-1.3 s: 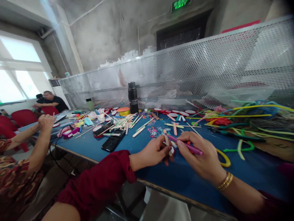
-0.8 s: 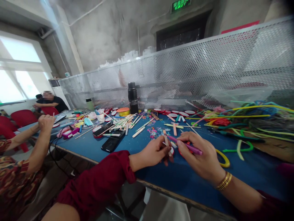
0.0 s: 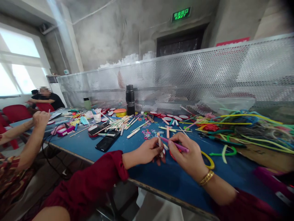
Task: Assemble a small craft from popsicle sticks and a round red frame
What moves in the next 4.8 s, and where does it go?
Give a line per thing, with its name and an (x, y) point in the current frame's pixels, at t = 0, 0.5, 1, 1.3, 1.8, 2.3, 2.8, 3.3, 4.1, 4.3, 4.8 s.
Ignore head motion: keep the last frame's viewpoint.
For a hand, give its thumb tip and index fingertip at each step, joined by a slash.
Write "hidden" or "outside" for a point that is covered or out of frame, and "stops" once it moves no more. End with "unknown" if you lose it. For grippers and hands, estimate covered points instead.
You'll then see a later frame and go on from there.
purple marker pen: (175, 144) (175, 132) (176, 131) (182, 131) (167, 145) (176, 139) (189, 130) (177, 140) stops
wooden popsicle stick craft piece: (160, 143) (163, 139) (161, 138) (157, 134) (158, 136) (159, 137) (161, 139) stops
left hand: (169, 147)/(164, 148) (173, 141)/(166, 143) (169, 141)/(164, 142) (163, 137)/(160, 137) (164, 138)/(161, 139) (165, 139)/(162, 139) (168, 140)/(164, 143) stops
right hand: (170, 140)/(171, 145) (170, 130)/(174, 134) (171, 128)/(174, 133) (174, 126)/(171, 126) (158, 154)/(159, 139) (158, 154)/(156, 140) (180, 124)/(174, 125) (168, 136)/(169, 136) stops

